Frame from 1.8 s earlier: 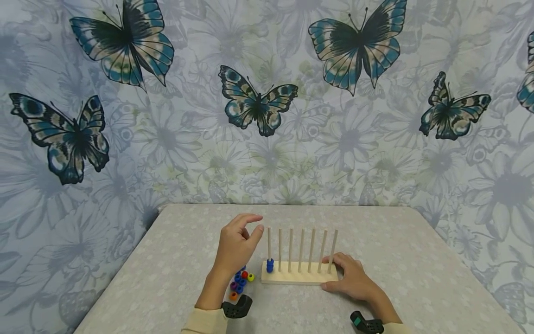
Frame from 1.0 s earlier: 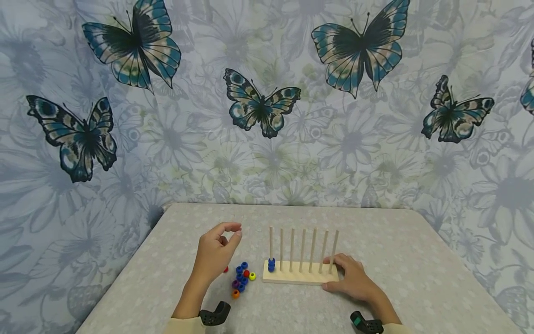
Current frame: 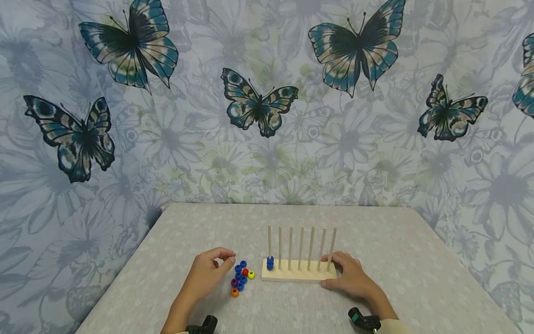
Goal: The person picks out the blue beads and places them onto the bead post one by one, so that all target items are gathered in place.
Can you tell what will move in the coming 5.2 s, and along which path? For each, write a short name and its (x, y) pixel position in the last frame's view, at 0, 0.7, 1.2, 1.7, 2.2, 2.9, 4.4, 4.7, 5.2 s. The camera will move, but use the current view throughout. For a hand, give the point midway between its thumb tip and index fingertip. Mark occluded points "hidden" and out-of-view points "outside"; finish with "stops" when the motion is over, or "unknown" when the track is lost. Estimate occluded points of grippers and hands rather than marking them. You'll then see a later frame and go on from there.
blue bead: (240, 287) (240, 287) (240, 287) (240, 286) (240, 286) (240, 286) (242, 289) (241, 288) (238, 274)
left hand: (229, 257) (237, 282) (237, 288) (235, 289) (236, 288) (236, 290) (236, 292) (237, 290) (233, 275)

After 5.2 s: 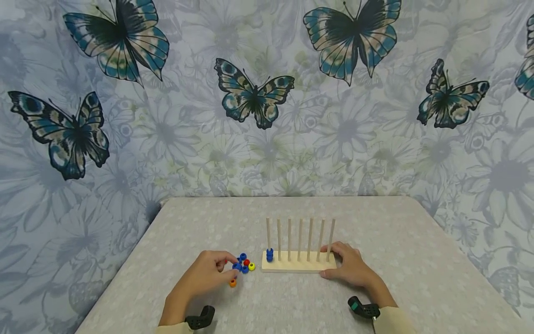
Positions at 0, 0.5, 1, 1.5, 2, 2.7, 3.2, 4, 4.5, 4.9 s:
blue bead: (237, 266) (239, 251) (247, 236) (251, 222) (257, 212) (259, 213) (267, 216) stops
left hand: (233, 268) (235, 253) (243, 239) (247, 224) (253, 214) (255, 216) (263, 218) stops

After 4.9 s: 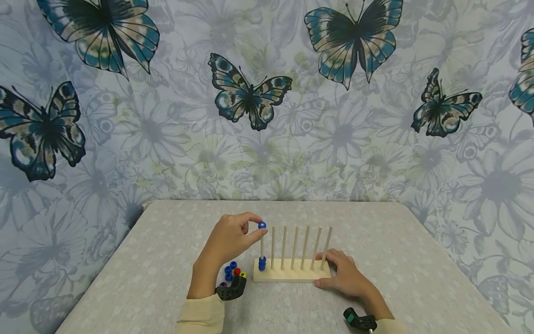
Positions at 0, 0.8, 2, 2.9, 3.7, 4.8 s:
blue bead: (262, 225) (262, 257) stops
left hand: (259, 228) (258, 226) (242, 235) (229, 263) (231, 275) (230, 280)

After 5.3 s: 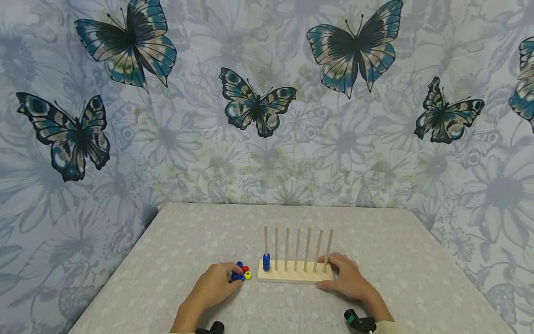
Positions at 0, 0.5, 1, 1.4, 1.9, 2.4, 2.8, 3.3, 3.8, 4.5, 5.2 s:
blue bead: (241, 277) (241, 277) (241, 277) (242, 278) (239, 272) (242, 258) (241, 250) (245, 239) (251, 230) (259, 224) (263, 223)
left hand: (236, 279) (236, 278) (237, 279) (236, 280) (233, 273) (236, 260) (237, 251) (240, 239) (246, 231) (254, 225) (258, 224)

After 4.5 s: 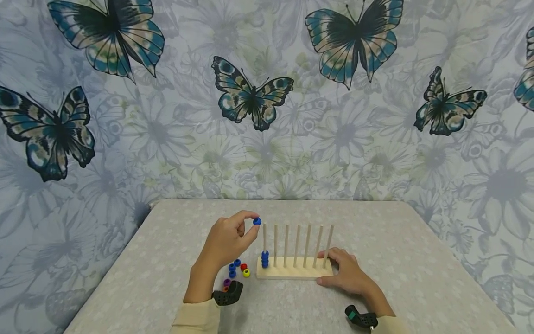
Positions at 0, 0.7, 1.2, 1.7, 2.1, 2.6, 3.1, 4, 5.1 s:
blue bead: (257, 222) (262, 222) (262, 221) (264, 222) (264, 223) (264, 224) (265, 226) (265, 251) (265, 251)
left hand: (252, 223) (256, 222) (256, 222) (258, 223) (259, 224) (259, 225) (260, 226) (255, 222) (229, 222)

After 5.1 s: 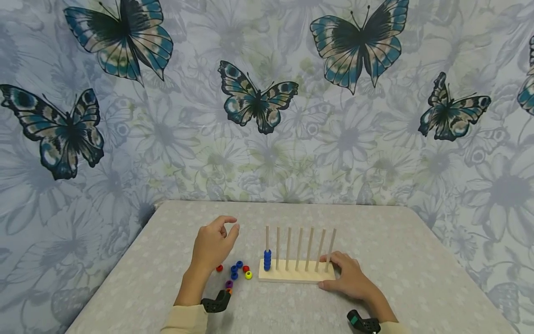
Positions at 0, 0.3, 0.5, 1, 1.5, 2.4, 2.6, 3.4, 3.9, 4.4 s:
left hand: (232, 223) (226, 230) (223, 235) (220, 246) (225, 255) (231, 273) stops

